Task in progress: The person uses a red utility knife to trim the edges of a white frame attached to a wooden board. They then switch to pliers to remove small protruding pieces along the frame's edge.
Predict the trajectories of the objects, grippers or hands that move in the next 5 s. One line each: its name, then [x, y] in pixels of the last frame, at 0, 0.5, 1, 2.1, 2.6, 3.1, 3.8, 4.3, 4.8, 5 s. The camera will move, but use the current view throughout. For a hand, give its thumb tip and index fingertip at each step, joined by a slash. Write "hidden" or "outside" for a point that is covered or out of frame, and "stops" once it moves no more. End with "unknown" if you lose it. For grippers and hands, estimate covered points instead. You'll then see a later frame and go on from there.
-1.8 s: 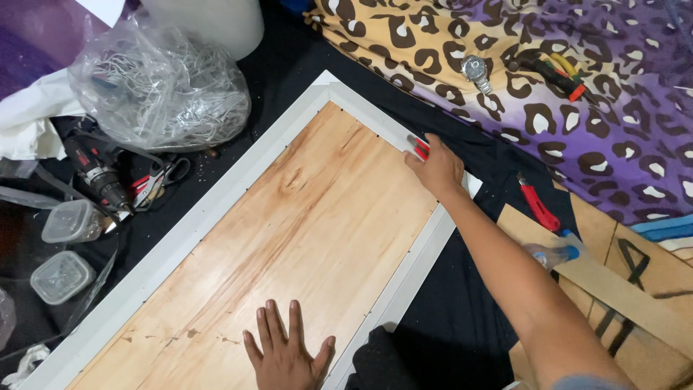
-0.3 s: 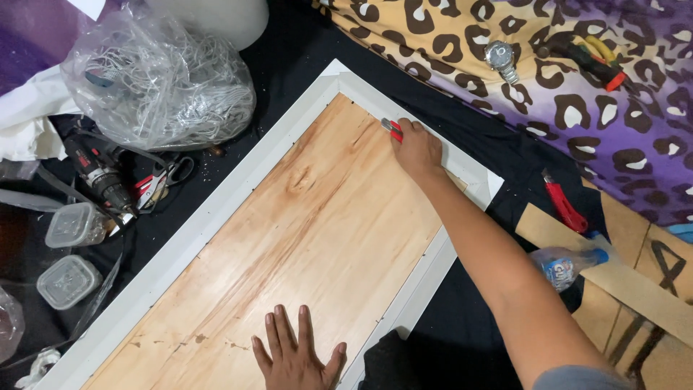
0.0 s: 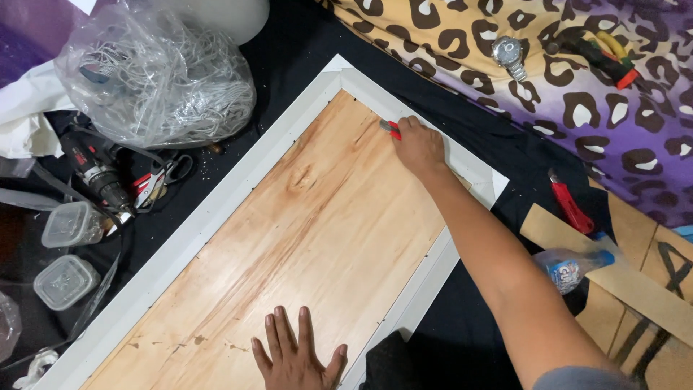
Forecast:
red utility knife: [393, 130] [393, 105] [341, 127] [359, 101] [363, 96] [479, 199] [475, 175] [488, 163] [470, 163] [477, 155]
left hand: [344, 345]/[303, 307] [343, 345]/[303, 307] [343, 345]/[301, 309] [340, 340]/[300, 307] [341, 340]/[300, 305] [364, 315]/[326, 274] [402, 361]/[368, 312] [409, 351]/[368, 309] stops
right hand: [392, 134]/[404, 131] [388, 115]/[391, 123] [345, 111]/[350, 120] [358, 108]/[368, 100] [361, 101]/[370, 106] [477, 204]/[472, 182] [489, 175]/[473, 177] [474, 186]/[475, 187] [465, 185]/[467, 193] [459, 188]/[465, 193]

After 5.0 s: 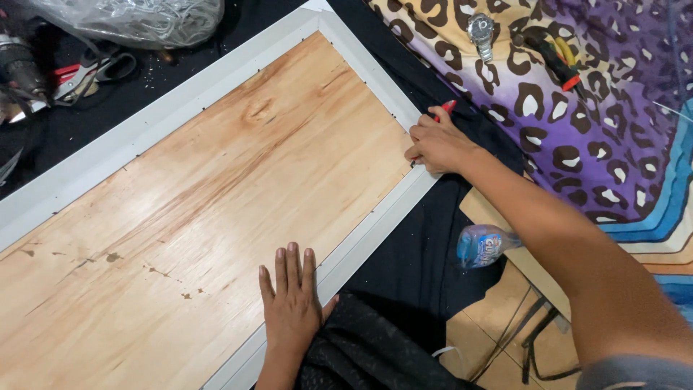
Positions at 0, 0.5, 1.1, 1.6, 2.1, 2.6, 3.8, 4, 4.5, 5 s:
red utility knife: [435, 125] [451, 136] [402, 163] [345, 230] [300, 278] [226, 291] outside outside outside outside
left hand: [339, 295]/[308, 249] [341, 295]/[308, 249] [341, 296]/[309, 250] [275, 361]/[228, 316] outside/[214, 360] outside outside outside outside outside
right hand: [414, 154]/[418, 160] [435, 159]/[418, 162] [379, 202]/[379, 199] [320, 261]/[317, 251] [291, 298]/[286, 285] [202, 351]/[202, 335] outside outside outside outside

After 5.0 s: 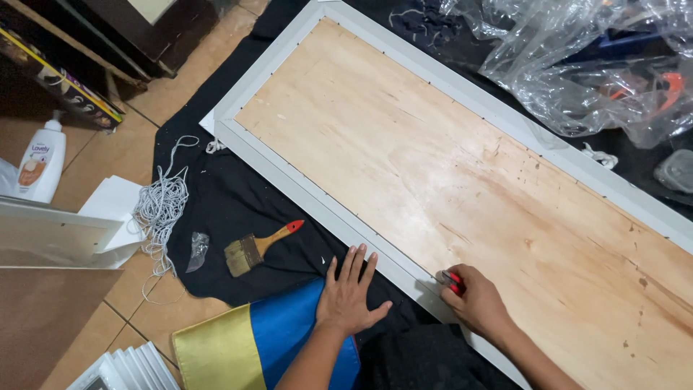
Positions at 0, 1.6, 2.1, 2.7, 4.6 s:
red utility knife: [455, 282] outside outside outside outside
right hand: [446, 290]/[448, 280] outside outside outside outside

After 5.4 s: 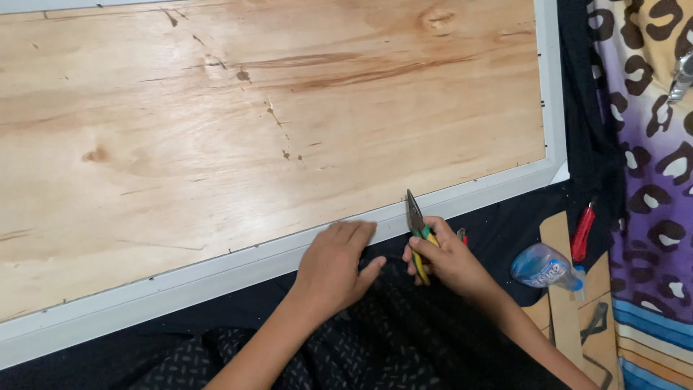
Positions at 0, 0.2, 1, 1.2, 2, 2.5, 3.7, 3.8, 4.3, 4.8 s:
yellow-green needle-nose pliers: [418, 231] [422, 233] [415, 230] [415, 230] [455, 175] [384, 239] [223, 331] [212, 332] [197, 334] [195, 333]
left hand: [381, 264]/[375, 226] [382, 261]/[380, 197] [375, 245]/[377, 196] [374, 245]/[378, 196] [374, 245]/[378, 198] [340, 201]/[344, 185] [214, 275]/[202, 206] [214, 303]/[203, 221] [212, 299]/[206, 221] [215, 298]/[209, 219]
right hand: [410, 237]/[410, 224] [416, 239]/[418, 247] [415, 232]/[420, 251] [412, 234]/[418, 252] [454, 180]/[447, 196] [384, 237]/[389, 255] [250, 296]/[253, 308] [244, 298]/[245, 312] [240, 294]/[242, 309] [236, 283]/[240, 301]

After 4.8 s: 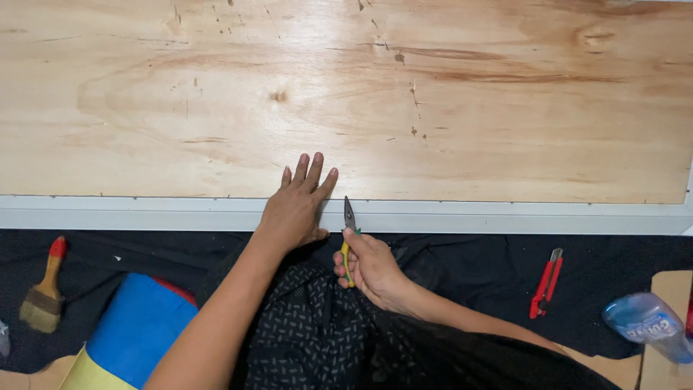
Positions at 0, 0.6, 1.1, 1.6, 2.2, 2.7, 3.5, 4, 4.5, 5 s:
yellow-green needle-nose pliers: [350, 233] [396, 142] [397, 181] [388, 205] [364, 232] [232, 246] [213, 234] stops
left hand: [324, 237]/[338, 172] [323, 238]/[336, 173] [335, 229]/[335, 171] [225, 231]/[181, 191] [203, 283]/[164, 239] [218, 240]/[166, 186] [210, 234]/[173, 186] stops
right hand: [346, 228]/[344, 245] [391, 138]/[388, 159] [396, 175]/[402, 200] [386, 205]/[387, 221] [363, 250]/[381, 254] [228, 243]/[231, 262] [211, 230]/[212, 248] [212, 234]/[214, 254] stops

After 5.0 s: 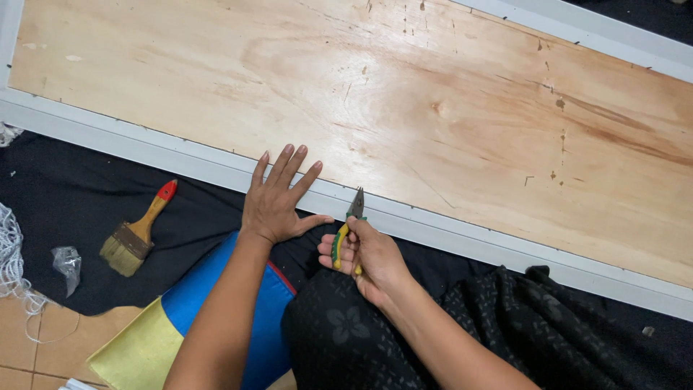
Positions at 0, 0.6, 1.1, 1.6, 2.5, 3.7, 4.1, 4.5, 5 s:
yellow-green needle-nose pliers: [351, 223] [347, 224] [374, 186] [428, 168] [344, 215] [331, 233] [338, 225] stops
right hand: [349, 218]/[351, 239] [347, 217]/[350, 237] [371, 181]/[362, 198] [434, 185]/[446, 179] [348, 201]/[347, 223] [330, 224]/[322, 242] [336, 220]/[327, 238] [336, 215]/[329, 233] [342, 212]/[336, 232]

